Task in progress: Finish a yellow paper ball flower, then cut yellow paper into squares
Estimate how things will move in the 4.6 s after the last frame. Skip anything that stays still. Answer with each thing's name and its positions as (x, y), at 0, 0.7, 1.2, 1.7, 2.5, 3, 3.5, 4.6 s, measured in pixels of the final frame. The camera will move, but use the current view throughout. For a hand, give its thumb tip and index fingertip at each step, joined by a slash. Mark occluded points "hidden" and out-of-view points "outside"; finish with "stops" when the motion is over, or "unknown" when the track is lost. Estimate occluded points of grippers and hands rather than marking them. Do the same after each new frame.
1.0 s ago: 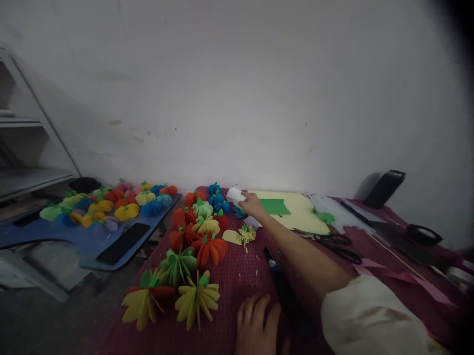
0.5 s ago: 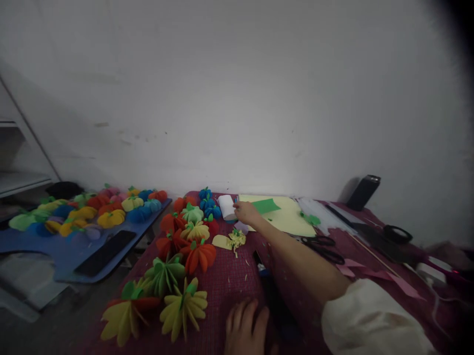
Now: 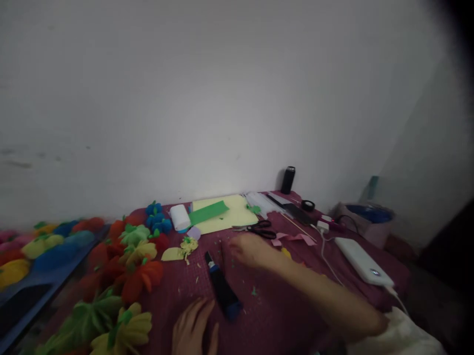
green paper strip: (209, 212) (209, 212) (210, 198) (193, 210) stops
left hand: (211, 325)/(214, 303) (223, 261)/(230, 251) (228, 265)/(236, 257) (227, 265)/(236, 258) (227, 263)/(235, 261) (227, 263)/(234, 263) (228, 265)/(235, 266) (228, 267)/(236, 268)

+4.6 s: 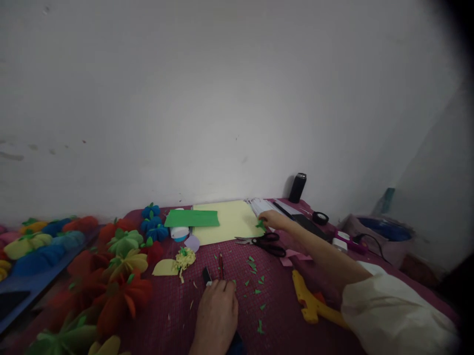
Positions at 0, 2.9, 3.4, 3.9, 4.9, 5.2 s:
green paper strip: (192, 218) (192, 218) (192, 218) (192, 218) (191, 208) (176, 212)
small green paper cutouts: (261, 223) (269, 215) stops
left hand: (229, 293)/(238, 293) (229, 292)/(238, 293) (227, 291)/(236, 292) (228, 291)/(235, 294) (231, 295)/(234, 295) (224, 288)/(230, 286)
right hand: (260, 223)/(260, 220) (275, 207)/(278, 207) unknown

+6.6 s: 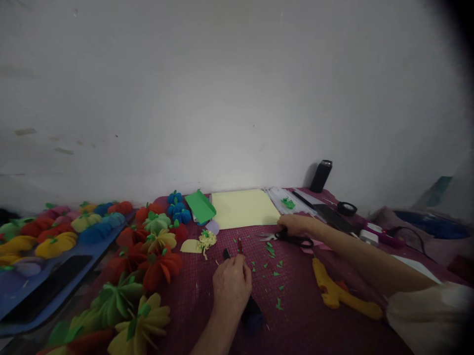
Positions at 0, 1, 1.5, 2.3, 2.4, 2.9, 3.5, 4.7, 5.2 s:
yellow paper sheet: (243, 208) (243, 208) (243, 208) (241, 204) (241, 200) (268, 176) (372, 285) hidden (290, 306)
blue and black utility knife: (247, 306) (247, 306) (247, 306) (247, 306) (247, 306) (247, 306) (249, 298) (284, 241) (312, 227)
left hand: (242, 264)/(246, 264) (243, 266)/(248, 265) (244, 266)/(248, 267) (244, 266)/(247, 265) (241, 263)/(244, 263) (231, 256)/(233, 253) (233, 306)/(250, 286) (273, 255)/(289, 241) (311, 244)/(322, 239)

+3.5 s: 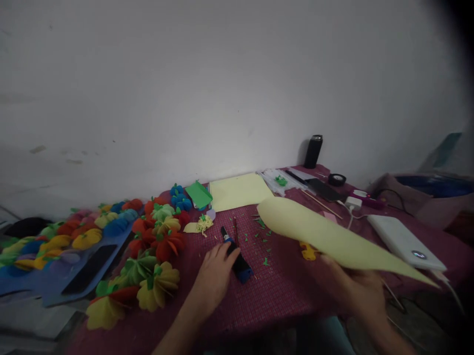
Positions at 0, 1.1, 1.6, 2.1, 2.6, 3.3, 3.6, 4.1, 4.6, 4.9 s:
black-handled scissors: (278, 213) (278, 213) (278, 213) (278, 213) (278, 213) (278, 213) (274, 213) (278, 197) (274, 194) (274, 195)
yellow paper sheet: (330, 235) hidden (271, 259) stops
blue and black utility knife: (236, 256) (247, 208) (284, 199) (260, 202) (250, 229) (260, 240) (261, 246) (264, 242) (281, 216) (297, 214)
yellow glue gun: (309, 250) (309, 250) (309, 250) (309, 250) (311, 247) (331, 245) stops
left hand: (226, 264)/(239, 250) (247, 221)/(260, 209) (289, 212)/(298, 207) (257, 212)/(273, 207) (246, 238)/(263, 235) (267, 253)/(275, 248) (269, 260)/(276, 253) (273, 256)/(279, 250) (294, 224)/(299, 220) (303, 221)/(304, 210)

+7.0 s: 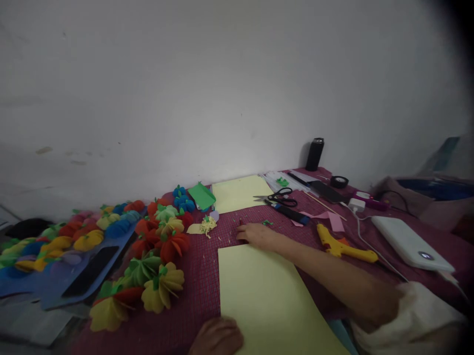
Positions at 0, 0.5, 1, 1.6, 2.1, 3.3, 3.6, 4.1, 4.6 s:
yellow paper sheet: (265, 299) (265, 291) (266, 284) (260, 282) (260, 280) (259, 283) (258, 278) stops
red pencil: (241, 225) (249, 218) stops
right hand: (246, 240)/(239, 242) (257, 231)/(248, 229) (313, 251)/(290, 251) (300, 276)/(297, 253) (302, 278)/(293, 260) (296, 273)/(290, 261) (297, 274)/(291, 263) (294, 272)/(290, 264) (295, 286)/(287, 271)

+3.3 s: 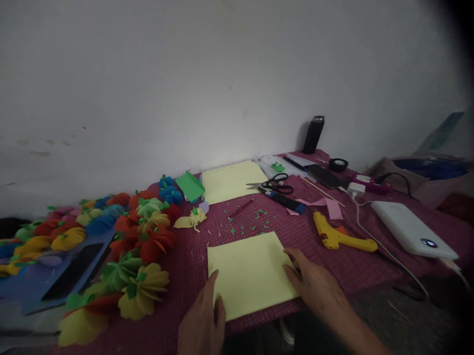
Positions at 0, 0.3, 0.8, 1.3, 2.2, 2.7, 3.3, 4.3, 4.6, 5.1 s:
yellow paper sheet: (252, 274) (251, 271) (248, 273) (248, 273) (250, 277) (256, 280) (254, 278) (232, 274) stops
left hand: (215, 297)/(215, 272) (228, 304)/(236, 278) (279, 340)/(269, 292) (275, 338)/(269, 296) (209, 261)/(207, 245) (248, 271)/(241, 243) (245, 260)/(238, 236) (221, 237)/(225, 222) (222, 237)/(226, 226) (223, 237)/(227, 228)
right hand: (290, 267)/(284, 254) (291, 268)/(284, 256) (288, 266)/(283, 256) (288, 284)/(280, 267) (300, 331)/(277, 296) (317, 327)/(308, 306) (298, 269)/(294, 247) (239, 229)/(249, 239) (239, 231)/(249, 239) (239, 234)/(249, 240)

